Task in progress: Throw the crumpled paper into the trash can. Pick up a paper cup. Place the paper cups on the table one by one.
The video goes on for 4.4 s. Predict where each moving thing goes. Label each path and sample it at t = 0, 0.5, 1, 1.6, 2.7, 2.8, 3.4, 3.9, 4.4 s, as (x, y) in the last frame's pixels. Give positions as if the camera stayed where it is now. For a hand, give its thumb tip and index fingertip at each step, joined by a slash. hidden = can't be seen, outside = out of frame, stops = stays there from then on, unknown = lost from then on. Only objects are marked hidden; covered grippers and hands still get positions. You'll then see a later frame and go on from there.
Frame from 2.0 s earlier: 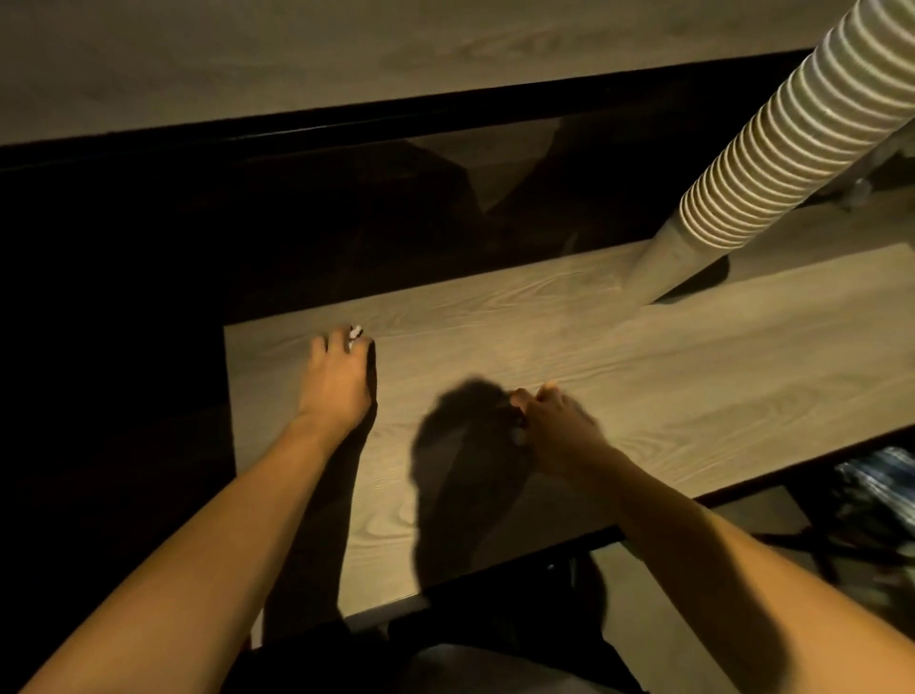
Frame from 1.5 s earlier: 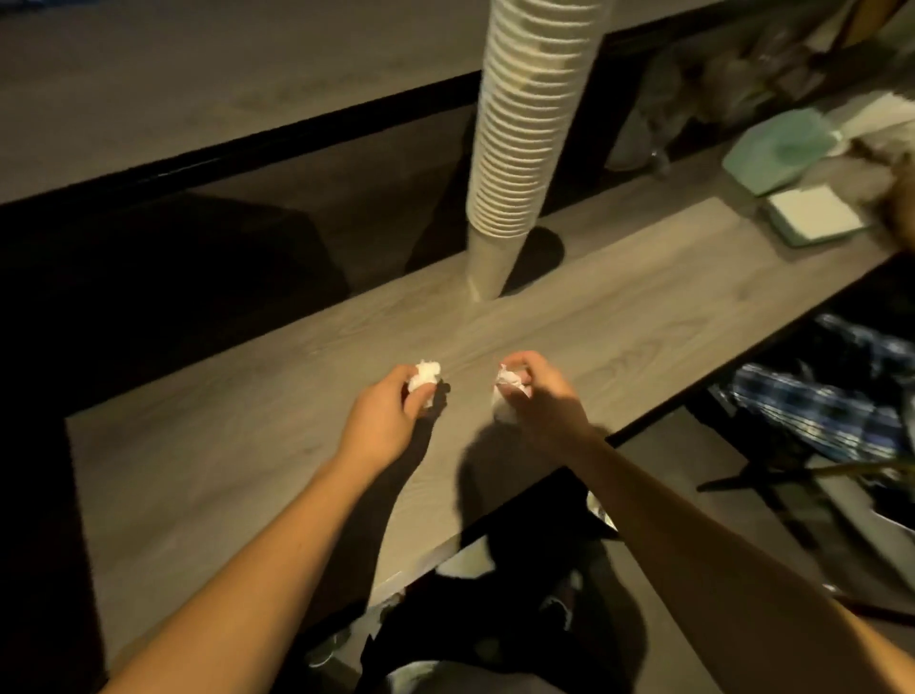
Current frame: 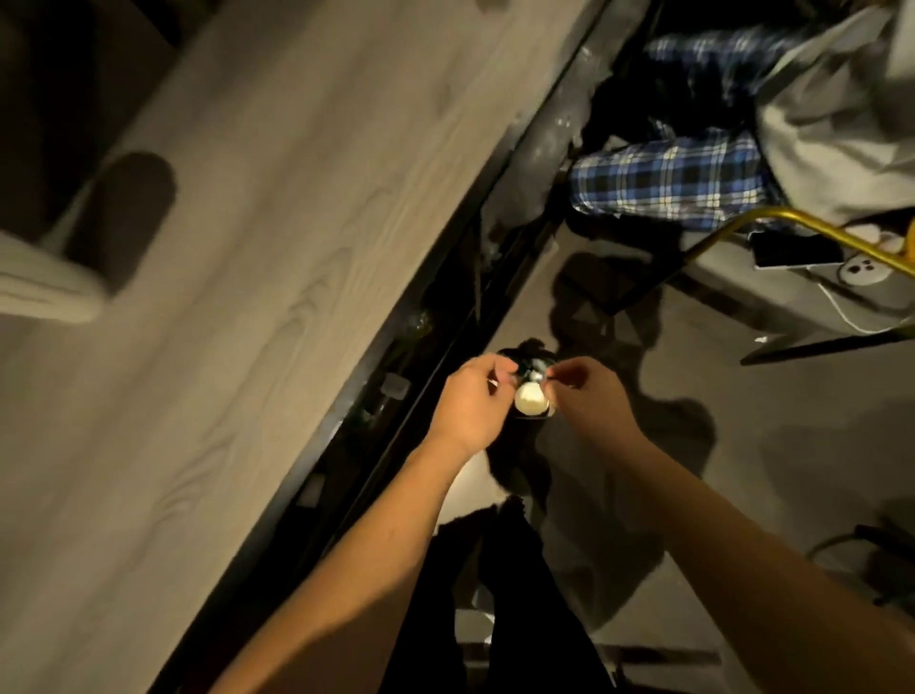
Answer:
stack of white paper cups: (43, 283) (43, 283) (43, 283) outside hidden hidden hidden hidden hidden
left hand: (506, 376)/(515, 370) (99, 467)/(112, 443) outside unknown
right hand: (545, 383)/(545, 371) (138, 462)/(119, 427) outside outside unknown

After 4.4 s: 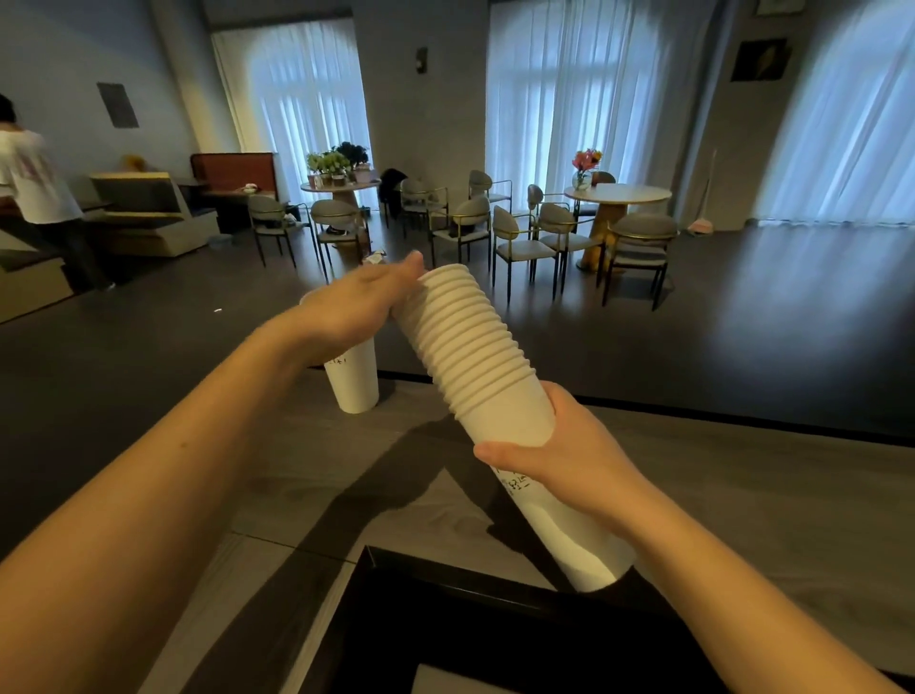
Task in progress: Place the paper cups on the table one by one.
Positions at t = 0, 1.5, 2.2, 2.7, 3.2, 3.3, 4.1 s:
stack of white paper cups: (512, 426) (569, 441) (675, 474) (660, 454) (709, 471) (734, 477) (755, 480)
white paper cup: hidden hidden (504, 378) (489, 355) stops
white paper cup: hidden hidden hidden hidden (611, 303) (607, 284) (581, 357)
left hand: (423, 256)/(436, 284) (481, 271)/(499, 290) (513, 353)/(508, 345) (525, 317)/(510, 269) (616, 289)/(607, 287) (597, 241)/(585, 236) (666, 294)/(653, 273)
right hand: (477, 449)/(516, 384) (536, 459)/(573, 392) (650, 492)/(678, 420) (639, 473)/(670, 403) (693, 504)/(717, 407) (711, 502)/(736, 410) (740, 497)/(763, 414)

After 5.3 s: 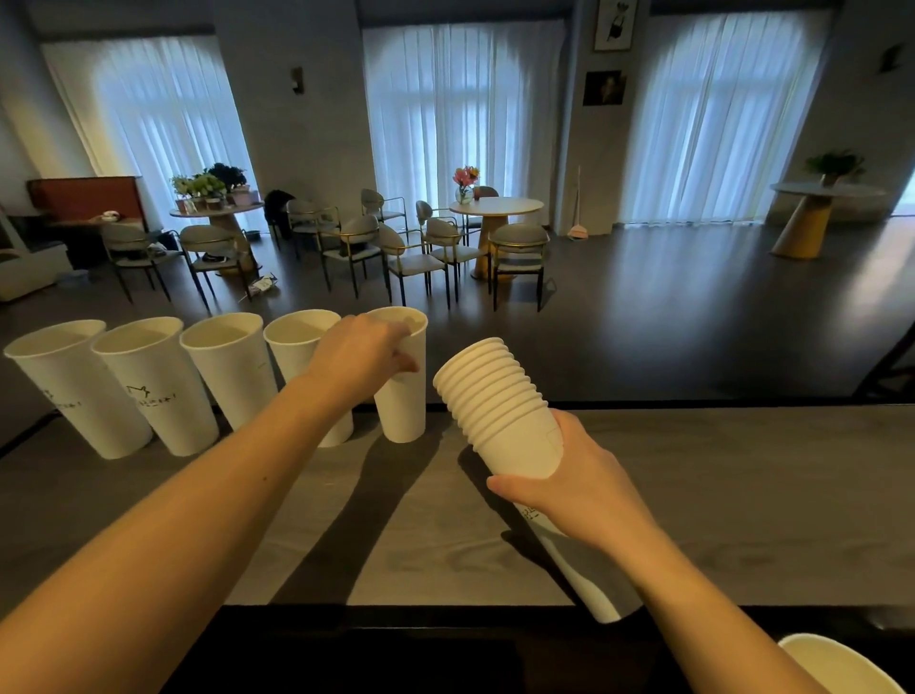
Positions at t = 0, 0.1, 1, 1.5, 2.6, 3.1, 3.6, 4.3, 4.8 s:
stack of white paper cups: (532, 472) (534, 471) (656, 458) (657, 465) (756, 467) (757, 462) (805, 470) (834, 491) (878, 488)
white paper cup: hidden hidden (507, 329) (494, 380) (499, 367) stops
white paper cup: hidden hidden hidden hidden (595, 390) (603, 372) stops
left hand: (416, 358)/(407, 336) (427, 342)/(414, 290) (505, 295)/(487, 287) (507, 368)/(497, 329) (606, 367)/(596, 357) (644, 307)/(626, 282) (773, 344)/(766, 355) (695, 350)/(684, 345) (876, 350)/(849, 367)
right hand: (488, 485)/(529, 411) (489, 481)/(531, 408) (606, 472)/(648, 380) (618, 490)/(646, 397) (709, 482)/(740, 392) (711, 475)/(742, 390) (756, 486)/(791, 385) (786, 487)/(814, 415) (819, 479)/(857, 398)

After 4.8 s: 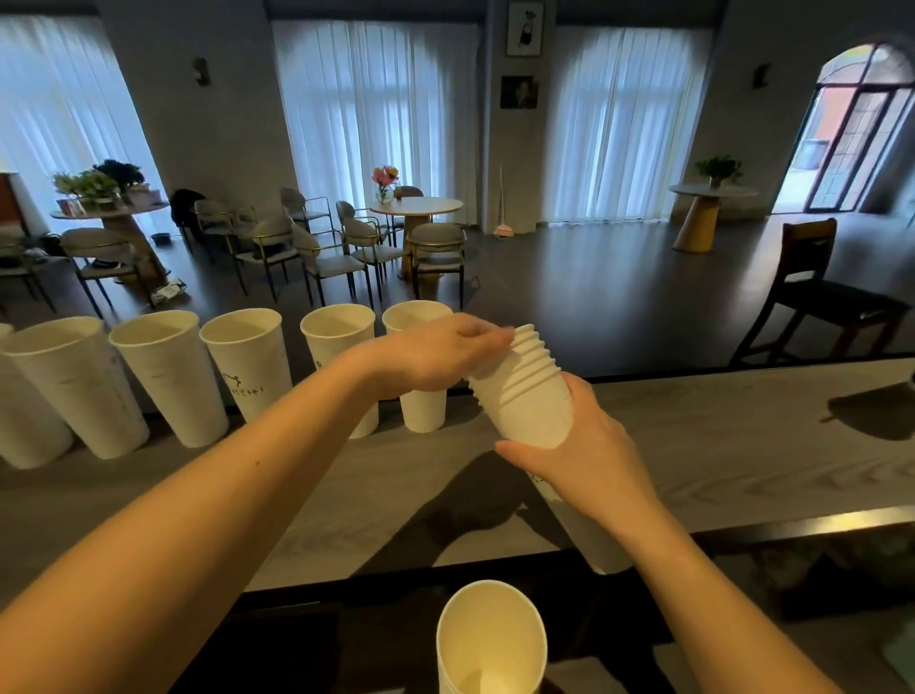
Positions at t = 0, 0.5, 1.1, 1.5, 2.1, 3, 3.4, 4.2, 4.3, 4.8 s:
stack of white paper cups: (546, 446) (604, 475) (600, 454) (614, 452) (680, 480) (583, 471) (278, 526) outside outside outside
white paper cup: hidden (511, 304) (497, 362) stops
left hand: (513, 329)/(519, 345) (504, 264)/(484, 271) (535, 336)/(533, 277) (589, 350)/(595, 361) (616, 338)/(611, 315) (531, 353)/(529, 373) (187, 397)/(207, 419) outside outside outside
right hand: (494, 443)/(548, 371) (549, 467)/(600, 395) (550, 448)/(598, 387) (559, 446)/(605, 374) (622, 457)/(679, 406) (506, 450)/(564, 377) (180, 512)/(284, 407) outside outside outside

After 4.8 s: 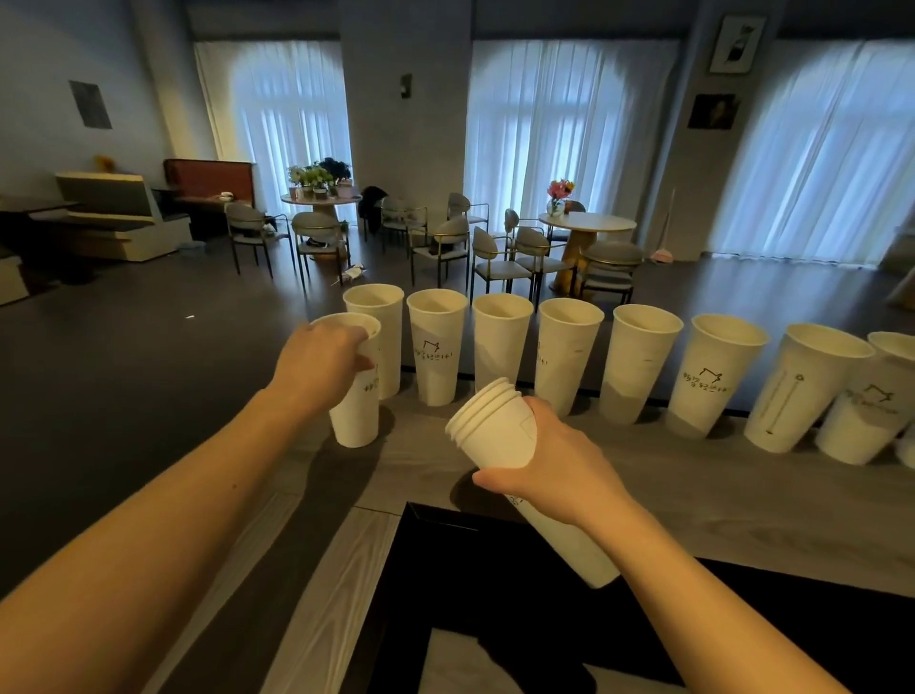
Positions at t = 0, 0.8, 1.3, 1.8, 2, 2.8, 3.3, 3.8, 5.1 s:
stack of white paper cups: (532, 482) (542, 482) (557, 493) (592, 489) (599, 486) (676, 459) (577, 398) (568, 398) (568, 398)
white paper cup: hidden hidden (488, 370) (429, 384) stops
white paper cup: hidden hidden hidden hidden hidden (516, 391) (492, 387) (484, 388) (484, 388)
left hand: (372, 358)/(364, 350) (495, 399)/(507, 415) (495, 358)/(489, 355) (451, 368)/(443, 354) (471, 346)/(455, 301) (538, 377)/(543, 354) (513, 373)/(524, 341) (548, 343)/(545, 311) outside
right hand: (473, 470)/(511, 402) (480, 472)/(515, 394) (499, 471)/(529, 395) (531, 466)/(571, 399) (540, 460)/(580, 391) (621, 434)/(664, 369) (555, 399)/(599, 350) (568, 410)/(616, 357) outside

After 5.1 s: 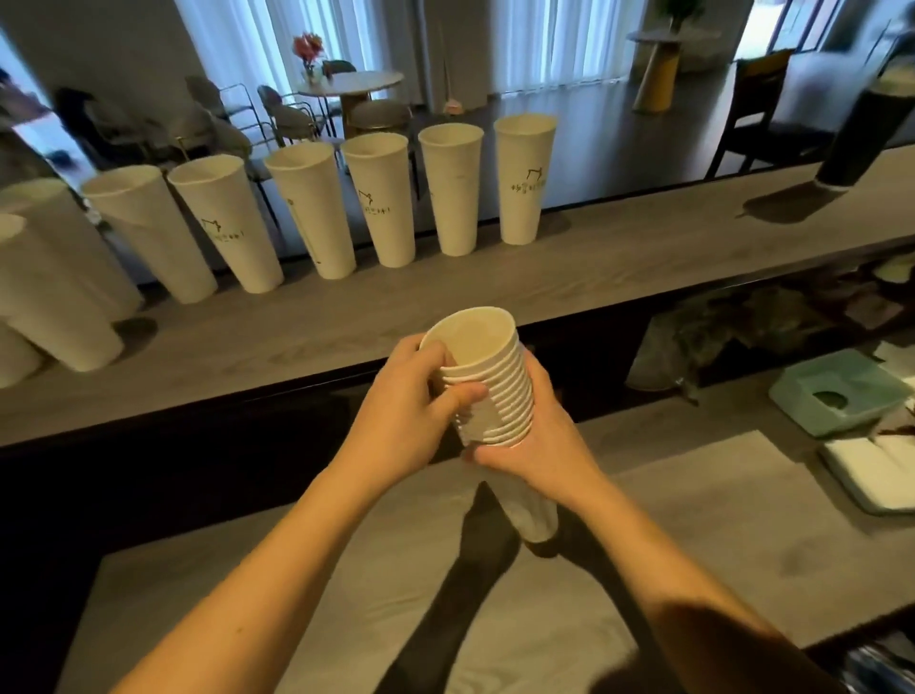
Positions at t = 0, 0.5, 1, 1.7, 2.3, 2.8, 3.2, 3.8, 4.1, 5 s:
stack of white paper cups: (496, 422) (348, 411) (253, 352) (175, 294) (209, 308) (326, 326) (314, 313) (385, 306) (465, 311) (472, 296)
white paper cup: hidden hidden (44, 220) (119, 273) (103, 253) stops
white paper cup: hidden hidden hidden hidden (93, 192) (185, 251) (188, 230) stops
white paper cup: hidden hidden hidden hidden hidden hidden hidden (314, 201) (303, 175) (287, 193)
left hand: (481, 386)/(462, 386) (265, 312)/(288, 334) outside (122, 239)/(97, 188) (189, 234)/(183, 223) (224, 235)/(219, 208) (228, 208)/(198, 146) (329, 215)/(336, 226) (286, 141)/(287, 140) (423, 214)/(434, 234)
right hand: (459, 462)/(511, 343) (300, 427)/(327, 286) (232, 344)/(272, 230) (190, 302)/(220, 184) (212, 339)/(232, 205) (303, 310)/(343, 218) (292, 304)/(327, 206) (332, 317)/(353, 195) (410, 303)/(430, 213) (404, 301)/(431, 196)

